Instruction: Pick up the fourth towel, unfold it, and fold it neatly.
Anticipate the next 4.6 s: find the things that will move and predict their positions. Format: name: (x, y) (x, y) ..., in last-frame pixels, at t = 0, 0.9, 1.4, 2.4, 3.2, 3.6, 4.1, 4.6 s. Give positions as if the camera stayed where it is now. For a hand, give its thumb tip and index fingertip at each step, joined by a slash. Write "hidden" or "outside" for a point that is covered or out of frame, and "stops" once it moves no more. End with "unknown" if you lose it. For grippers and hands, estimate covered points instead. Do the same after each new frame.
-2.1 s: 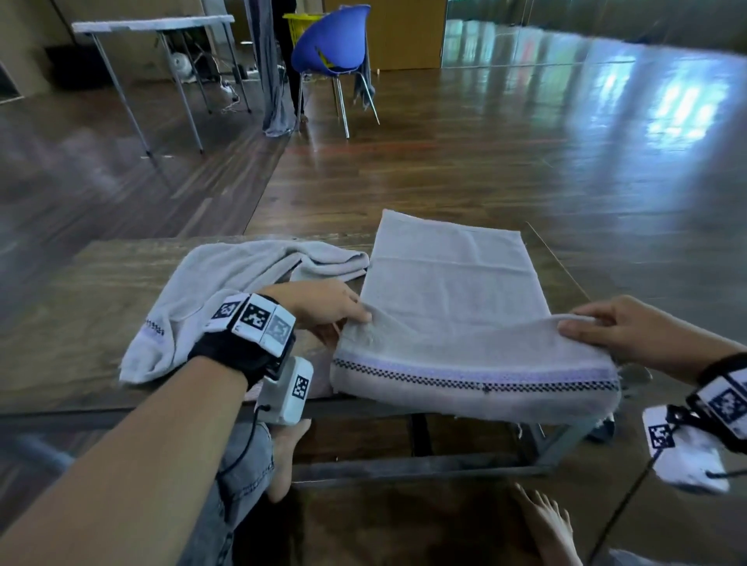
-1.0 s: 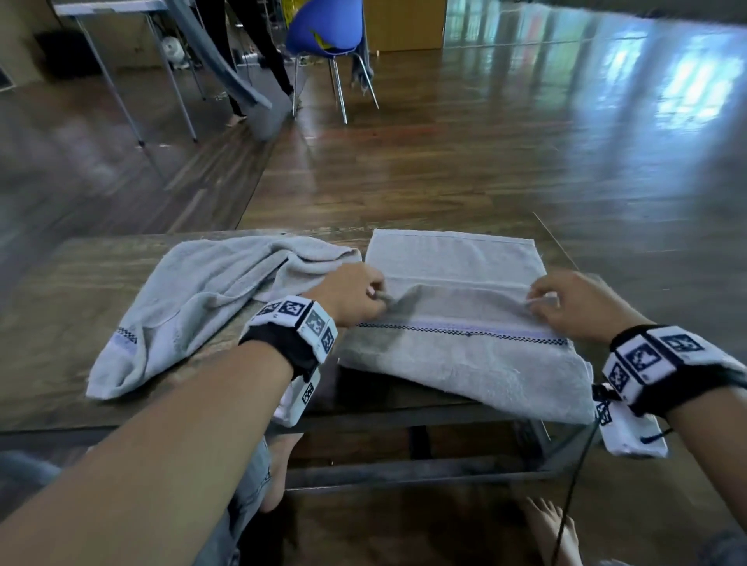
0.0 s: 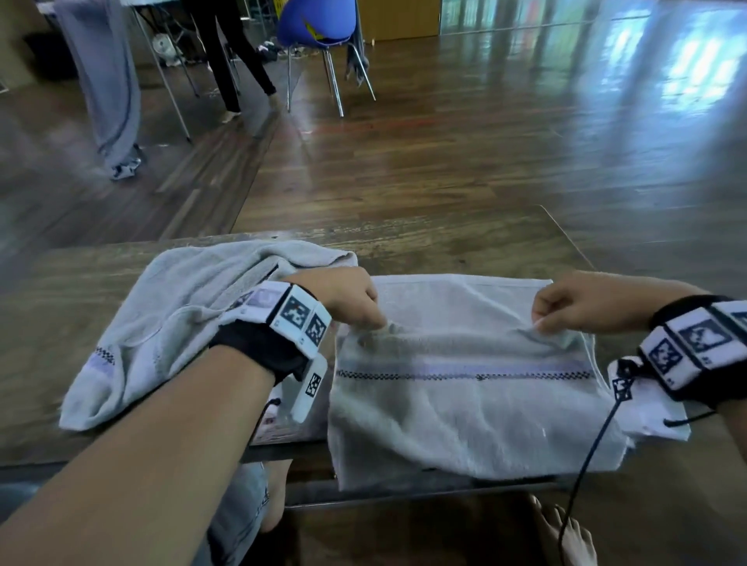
light grey towel with checkered stripe: (467, 379) (464, 373) (467, 372) (473, 348) (453, 299) (456, 294) (480, 373) (485, 365)
left hand: (374, 320)/(361, 324) (358, 291)/(359, 291) (365, 298)/(368, 297) (362, 249)/(360, 251) (346, 361)/(341, 345) (346, 335)/(336, 325) (362, 335)/(352, 330) (371, 312)/(363, 315)
right hand: (534, 329)/(544, 332) (536, 295)/(536, 290) (543, 278)/(543, 279) (572, 241)/(575, 242) (598, 354)/(601, 348) (595, 330)/(597, 330) (580, 337)/(584, 346) (576, 337)/(588, 341)

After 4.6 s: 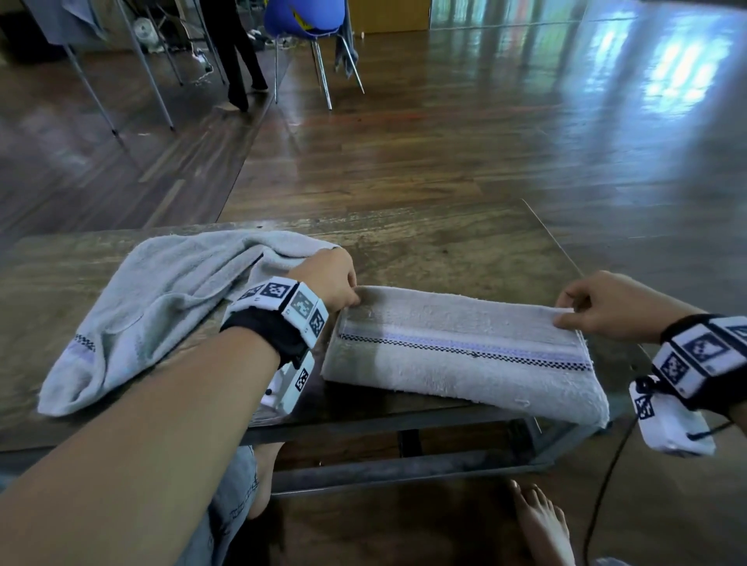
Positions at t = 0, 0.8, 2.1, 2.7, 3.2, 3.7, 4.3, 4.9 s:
light grey towel with checkered stripe: (465, 350) (446, 287) (451, 286) (446, 320) (443, 321) (443, 324) (440, 321) (436, 307)
left hand: (355, 299)/(348, 303) (320, 290)/(320, 290) (382, 297)/(380, 288) (448, 327)/(435, 287) (446, 347)/(427, 285) (411, 355)/(379, 284) (391, 330)/(373, 287) (395, 330)/(390, 312)
right hand: (551, 323)/(562, 327) (553, 315)/(548, 295) (527, 310)/(514, 300) (433, 351)/(425, 303) (434, 348)/(442, 298) (458, 343)/(486, 290) (435, 332)/(464, 300) (449, 326)/(456, 301)

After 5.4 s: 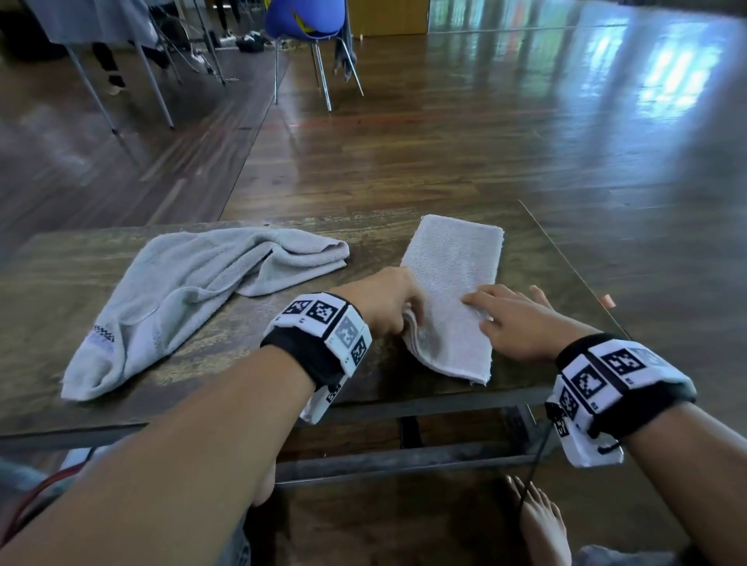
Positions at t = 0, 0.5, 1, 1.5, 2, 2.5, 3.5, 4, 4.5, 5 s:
light grey towel with checkered stripe: (452, 294) (451, 257) (441, 318) (441, 311) (441, 323) (440, 320) (426, 309) (424, 306) (430, 304) (441, 316)
left hand: (396, 320)/(420, 324) (405, 232)/(390, 253) (416, 301)/(393, 306) (408, 288)/(397, 294) (400, 292)/(397, 299) (398, 279)/(389, 284) (452, 362)/(442, 323) (475, 317)/(476, 320) (480, 328)/(471, 324) (459, 312)/(447, 289)
right hand: (483, 318)/(459, 293) (482, 310)/(467, 277) (471, 305)/(467, 306) (467, 275)/(472, 286) (462, 289)/(466, 303) (471, 282)/(483, 297) (472, 332)/(481, 341) (488, 335)/(479, 342) (482, 326)/(494, 345) (472, 304)/(482, 275)

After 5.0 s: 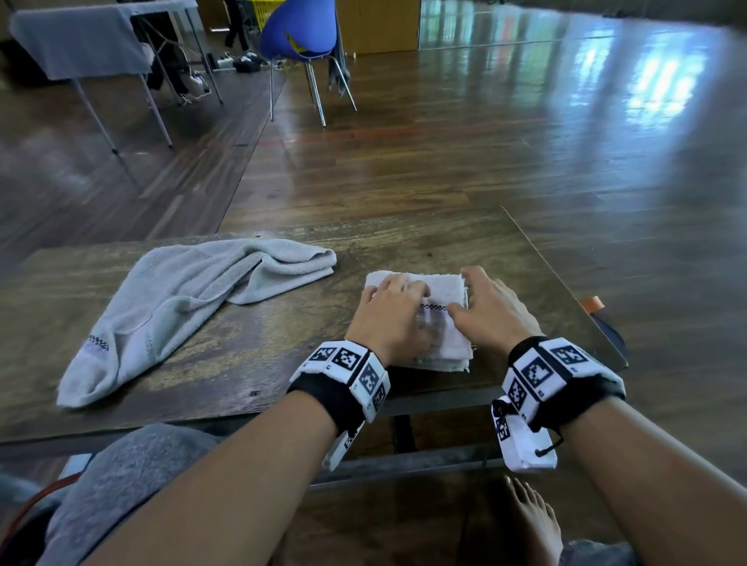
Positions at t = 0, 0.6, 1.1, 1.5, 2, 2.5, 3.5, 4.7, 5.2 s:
light grey towel with checkered stripe: (423, 317) (432, 315) (423, 315) (422, 318) (419, 319) (413, 330) (403, 327) (418, 343) (414, 359)
left hand: (438, 313)/(428, 292) (436, 301)/(430, 286) (438, 326)/(436, 285) (425, 315)/(425, 280) (415, 308)/(405, 278) (411, 322)/(386, 287) (455, 364)/(439, 337) (410, 326)/(400, 319) (396, 325)/(372, 338)
right hand: (450, 305)/(460, 277) (466, 309)/(472, 286) (435, 308)/(426, 277) (430, 304)/(439, 279) (430, 312)/(451, 283) (426, 327)/(452, 300) (454, 310)/(466, 324) (443, 341)/(438, 321) (450, 339)/(441, 309)

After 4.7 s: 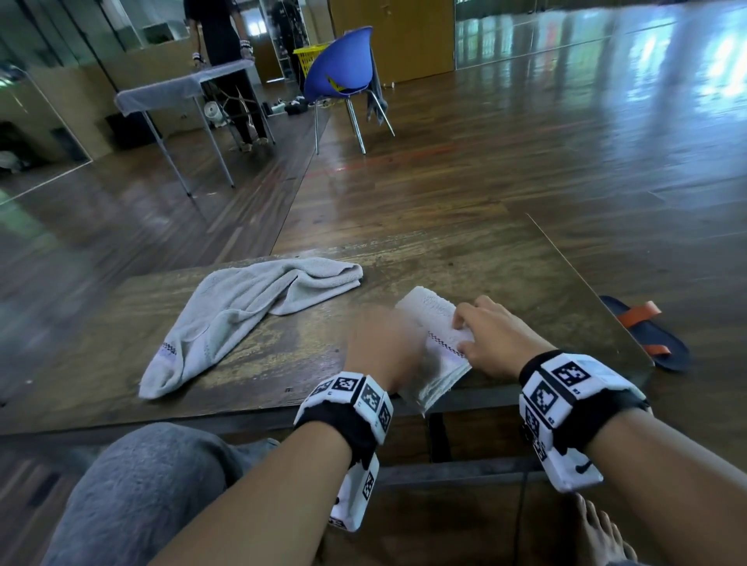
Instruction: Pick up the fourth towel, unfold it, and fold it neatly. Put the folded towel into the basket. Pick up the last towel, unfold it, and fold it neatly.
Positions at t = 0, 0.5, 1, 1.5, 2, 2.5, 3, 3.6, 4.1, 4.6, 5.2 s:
light grey towel with checkered stripe: (432, 344) (429, 360) (345, 293) outside outside outside (172, 565) outside hidden hidden hidden
light grey towel with checkered stripe: (233, 308) (233, 308) (233, 308) (233, 308) (233, 308) (233, 308) (233, 308) (233, 308) (233, 308) (305, 280) (394, 308)
left hand: (423, 328)/(416, 323) (411, 328)/(391, 341) (319, 267)/(311, 270) outside outside outside outside (109, 525)/(113, 534) (169, 387)/(177, 371) (247, 240)/(243, 244) (373, 260)/(392, 224)
right hand: (456, 342)/(452, 324) (464, 340)/(456, 313) (370, 262)/(401, 266) (38, 340)/(18, 307) (92, 547)/(100, 505) (164, 537)/(155, 522) (203, 559)/(208, 564) (92, 514)/(98, 524) (168, 325)/(180, 334) (303, 281)/(307, 256) (380, 254)/(397, 224)

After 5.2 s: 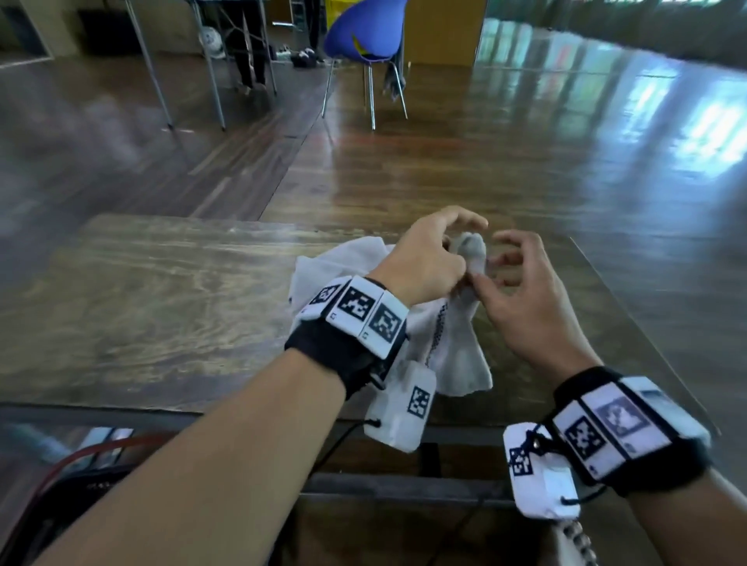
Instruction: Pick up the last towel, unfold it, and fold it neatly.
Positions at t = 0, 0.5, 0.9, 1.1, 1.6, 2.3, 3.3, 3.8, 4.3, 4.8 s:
light grey towel with checkered stripe: (426, 315) (440, 289) (426, 303) (428, 300) (410, 288) (384, 293) (461, 272) (476, 269) (445, 318) (436, 330)
left hand: (452, 268)/(485, 230) (439, 266)/(454, 259) (410, 246)/(400, 259) (406, 265)/(381, 279) (349, 221)/(354, 232) (353, 285)/(328, 299) (377, 212)/(383, 222) (363, 199)/(370, 211) (424, 297)/(407, 300) (427, 290)/(405, 293)
right hand: (468, 263)/(491, 231) (497, 277)/(476, 277) (465, 277)/(471, 293) (473, 263)/(467, 281) (460, 266)/(478, 257) (413, 294)/(424, 319) (525, 270)/(500, 263) (577, 230)/(561, 237) (479, 302)/(478, 308) (452, 288)/(471, 296)

